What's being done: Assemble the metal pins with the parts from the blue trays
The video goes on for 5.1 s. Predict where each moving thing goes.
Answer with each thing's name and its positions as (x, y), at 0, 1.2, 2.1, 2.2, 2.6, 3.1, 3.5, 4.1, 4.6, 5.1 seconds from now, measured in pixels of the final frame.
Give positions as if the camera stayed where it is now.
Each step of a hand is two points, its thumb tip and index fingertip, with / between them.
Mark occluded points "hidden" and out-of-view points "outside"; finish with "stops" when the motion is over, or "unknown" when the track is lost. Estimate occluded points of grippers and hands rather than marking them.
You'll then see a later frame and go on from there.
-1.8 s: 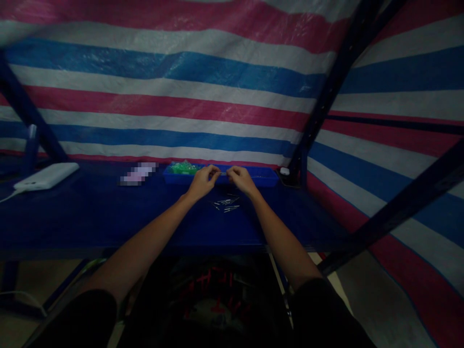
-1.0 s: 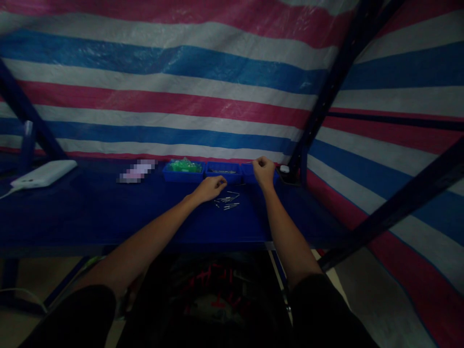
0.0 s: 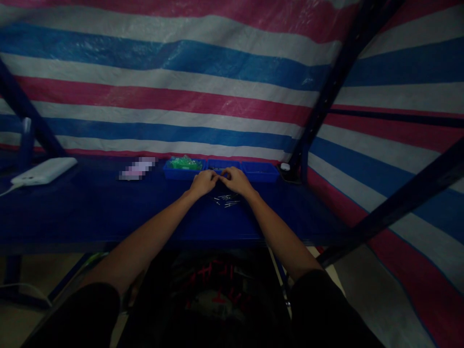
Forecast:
left hand: (219, 177)/(219, 180) (219, 170)/(219, 175) (220, 169)/(220, 170) (219, 168)/(218, 170) (221, 170)/(222, 174) (220, 169)/(220, 177) (218, 170)/(218, 176) (218, 168)/(219, 170) (220, 169)/(219, 178) (233, 187)/(232, 187)
right hand: (220, 178)/(221, 177) (225, 172)/(224, 171) (227, 164)/(228, 173) (226, 166)/(226, 170) (226, 165)/(231, 176) (225, 167)/(223, 174) (224, 164)/(220, 171) (228, 163)/(229, 173) (225, 166)/(227, 176) (255, 161)/(257, 166)

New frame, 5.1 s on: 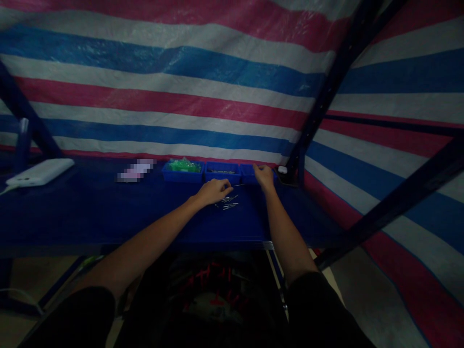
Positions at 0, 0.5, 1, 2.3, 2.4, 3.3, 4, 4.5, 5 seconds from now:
left hand: (232, 189)/(230, 189) (243, 190)/(245, 187) (216, 169)/(214, 170) (218, 175)/(215, 176) (218, 176)/(215, 176) (218, 179)/(217, 179) (218, 178)/(218, 181) (215, 174)/(215, 182) (217, 171)/(218, 173)
right hand: (254, 164)/(255, 168) (248, 163)/(246, 167) (227, 167)/(225, 175) (222, 171)/(217, 179) (222, 169)/(217, 179) (221, 169)/(219, 173) (220, 169)/(218, 176) (221, 172)/(219, 178) (226, 166)/(225, 176)

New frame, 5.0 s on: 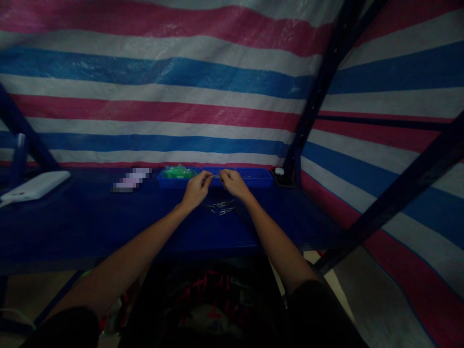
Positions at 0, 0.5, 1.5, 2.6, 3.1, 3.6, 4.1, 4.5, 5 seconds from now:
left hand: (212, 177)/(213, 179) (212, 178)/(213, 179) (212, 180)/(211, 182) (212, 180)/(212, 180) (219, 191)/(218, 195) (217, 201)/(217, 200) (213, 189)/(213, 190) (211, 181)/(209, 187) (208, 181)/(210, 181)
right hand: (220, 171)/(220, 181) (219, 171)/(217, 182) (219, 173)/(217, 184) (219, 172)/(217, 182) (226, 169)/(226, 178) (263, 170)/(263, 172) (214, 181)/(215, 183) (218, 180)/(218, 183) (217, 178)/(218, 180)

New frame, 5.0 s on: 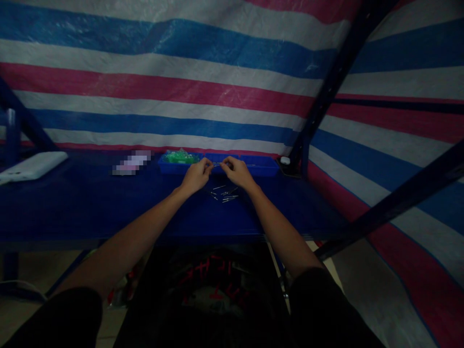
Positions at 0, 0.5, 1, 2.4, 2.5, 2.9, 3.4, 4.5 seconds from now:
thin metal pin: (217, 164) (219, 164) (243, 145) hidden hidden hidden hidden hidden
left hand: (211, 167)/(213, 167) (214, 166)/(214, 166) (223, 177)/(222, 177) (215, 166)/(216, 166) (213, 165)/(214, 167) (214, 164)/(214, 166) (212, 162)/(212, 168) (208, 187)/(211, 189)
right hand: (220, 164)/(221, 167) (223, 160)/(224, 170) (249, 143)/(244, 148) (222, 163)/(222, 170) (221, 165)/(221, 168) (223, 163)/(223, 168) (220, 164)/(220, 166) (216, 173)/(215, 174)

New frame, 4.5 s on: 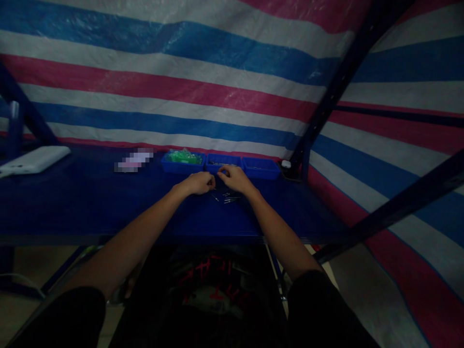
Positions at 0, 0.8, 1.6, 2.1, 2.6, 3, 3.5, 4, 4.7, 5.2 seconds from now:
thin metal pin: hidden (218, 176) (220, 174) (219, 173) (220, 170) (222, 167) (219, 167) (220, 175) (219, 174) (218, 171)
left hand: (210, 187)/(212, 189) (214, 176)/(216, 178) (215, 179)/(214, 177) (210, 176)/(214, 178) (213, 171)/(214, 173) (210, 170)/(212, 173) (215, 168)/(216, 170) (215, 175)/(216, 175) (215, 174)/(217, 175) (216, 171)/(215, 175)
right hand: (218, 174)/(217, 175) (223, 180)/(219, 181) (226, 174)/(223, 175) (223, 174)/(221, 172) (224, 170)/(225, 170) (229, 164)/(231, 165) (222, 168)/(223, 172) (223, 177)/(223, 177) (222, 176)/(223, 178) (220, 171)/(222, 179)

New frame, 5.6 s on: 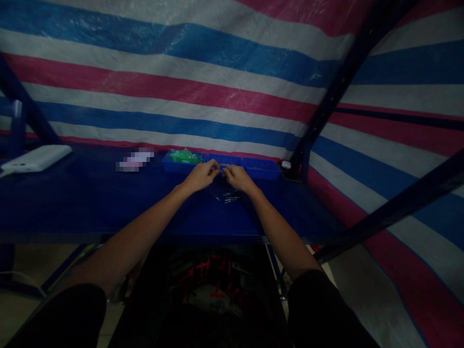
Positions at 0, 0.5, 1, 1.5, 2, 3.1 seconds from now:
thin metal pin: (221, 171) (219, 170) (219, 167) (221, 166) (219, 166) (242, 157)
left hand: (218, 172)/(220, 171) (216, 171)/(216, 172) (215, 167)/(215, 170) (218, 166)/(217, 169) (215, 167)/(216, 171) (224, 175)/(222, 181)
right hand: (222, 170)/(222, 178) (222, 170)/(222, 178) (222, 170)/(222, 169) (224, 167)/(223, 174) (223, 171)/(221, 168) (246, 154)/(246, 162)

